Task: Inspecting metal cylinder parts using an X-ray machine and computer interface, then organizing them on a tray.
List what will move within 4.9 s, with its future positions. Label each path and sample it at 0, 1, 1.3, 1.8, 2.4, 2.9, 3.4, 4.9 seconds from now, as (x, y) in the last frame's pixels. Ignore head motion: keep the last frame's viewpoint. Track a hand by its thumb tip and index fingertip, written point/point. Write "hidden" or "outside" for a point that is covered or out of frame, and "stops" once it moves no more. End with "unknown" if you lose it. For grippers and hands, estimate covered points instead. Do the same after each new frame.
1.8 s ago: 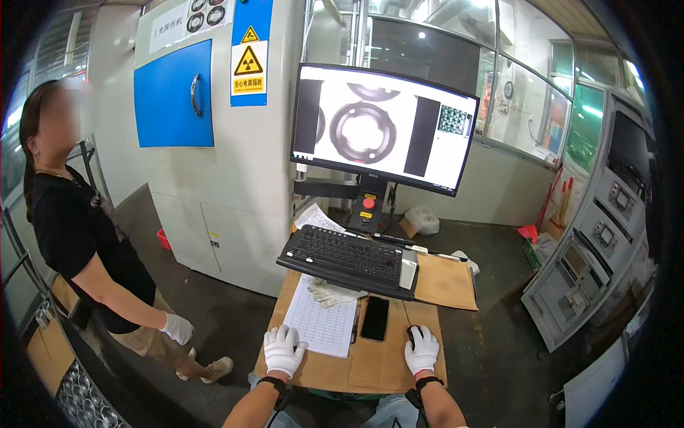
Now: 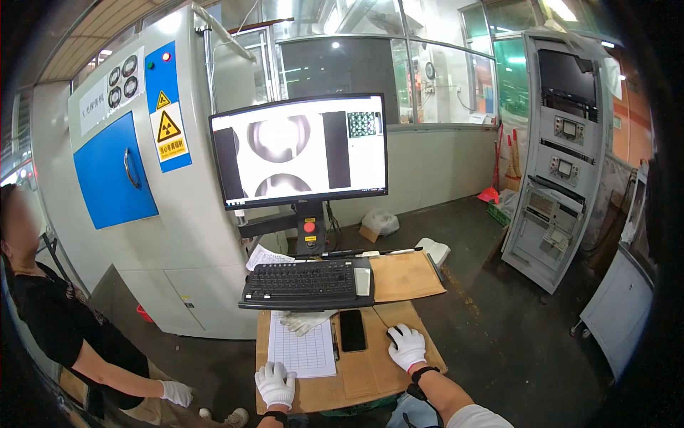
left hand: (293, 375)/(281, 370) (268, 412)/(257, 403) (269, 406)/(263, 400) (264, 387)/(259, 380) outside outside outside outside
right hand: (393, 344)/(391, 332) (416, 388)/(424, 372) (415, 386)/(423, 367) (408, 375)/(417, 355) (415, 376)/(420, 373) (381, 362)/(378, 362) (315, 329)/(313, 331) (188, 347)/(199, 352)

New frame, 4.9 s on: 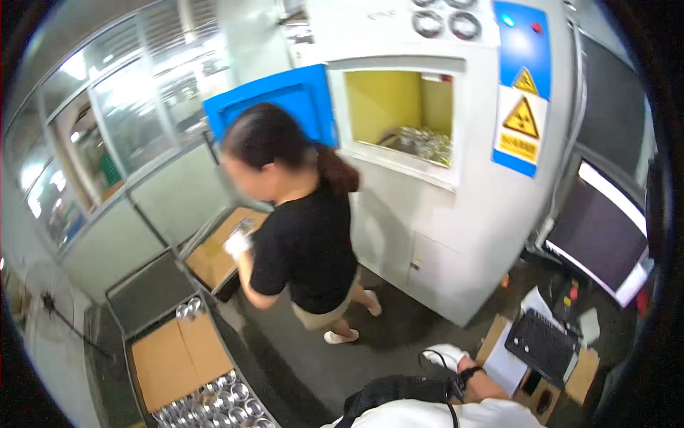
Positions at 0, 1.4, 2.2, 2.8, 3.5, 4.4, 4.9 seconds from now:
pair of silver metal pistons: hidden (423, 150) (373, 110) (348, 224) (241, 333) (179, 327) (187, 321)
pair of silver metal pistons: hidden (441, 154) (433, 143) (397, 151) (233, 259) (217, 300) (206, 302)
left hand: (301, 415)/(299, 413) (420, 152)/(435, 153) (376, 115)/(380, 112) (350, 226)/(350, 217) (239, 336)/(234, 330) (176, 325)/(176, 325) (191, 316)/(190, 316)
right hand: (421, 355)/(421, 358) (441, 152)/(445, 149) (434, 140)/(441, 139) (400, 136)/(393, 145) (241, 253)/(228, 252) (218, 301)/(217, 303) (229, 290)/(220, 287)

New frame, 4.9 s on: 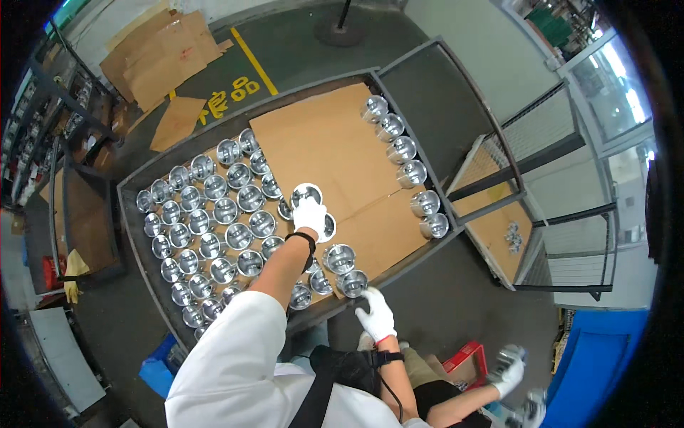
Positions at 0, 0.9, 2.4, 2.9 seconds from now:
left hand: (324, 219)/(323, 214) (278, 345)/(281, 344) outside outside
right hand: (359, 311)/(366, 293) (346, 423)/(352, 418) outside outside

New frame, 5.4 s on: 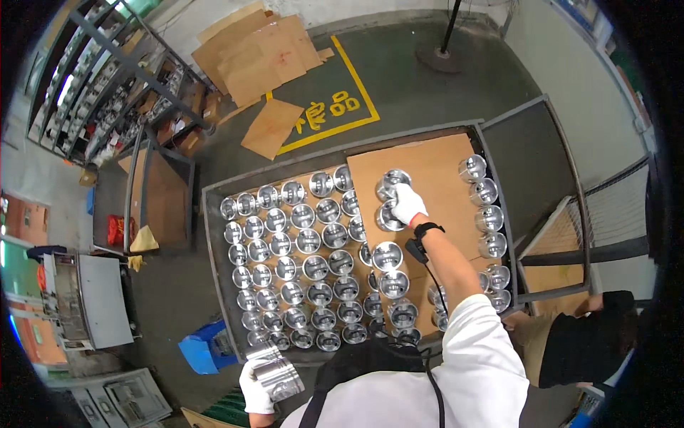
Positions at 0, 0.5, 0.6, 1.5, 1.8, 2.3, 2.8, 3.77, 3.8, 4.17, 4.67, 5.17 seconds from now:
pair of silver metal pistons: (275, 372) (313, 255) (336, 215) (448, 236) (450, 237) (455, 230) stops
pair of silver metal pistons: (392, 200) (374, 208) (372, 201) (372, 201) (372, 201) (369, 205) (380, 195) (438, 178) stops
left hand: (260, 365)/(266, 361) (305, 257)/(310, 246) (330, 215)/(335, 208) (449, 239)/(449, 236) (454, 241)/(454, 239) (364, 228)/(370, 214) (381, 200)/(380, 196) (374, 246)/(379, 223) (358, 258)/(360, 235) (318, 295)/(321, 285) outside unknown
right hand: (392, 199)/(393, 194) (372, 218)/(371, 201) (399, 209)/(404, 191) (464, 290)/(469, 284) (458, 288)/(462, 282) (393, 269)/(392, 264) (411, 280)/(410, 272) (404, 313)/(403, 308) (402, 317)/(400, 312) (413, 319)/(415, 314) (395, 413)/(404, 409) unknown

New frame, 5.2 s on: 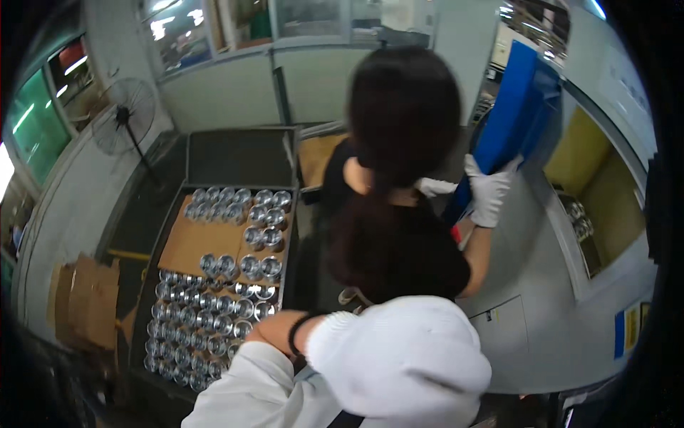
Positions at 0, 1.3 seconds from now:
left hand: (401, 413)/(443, 407) outside
right hand: (471, 153)/(516, 146) outside

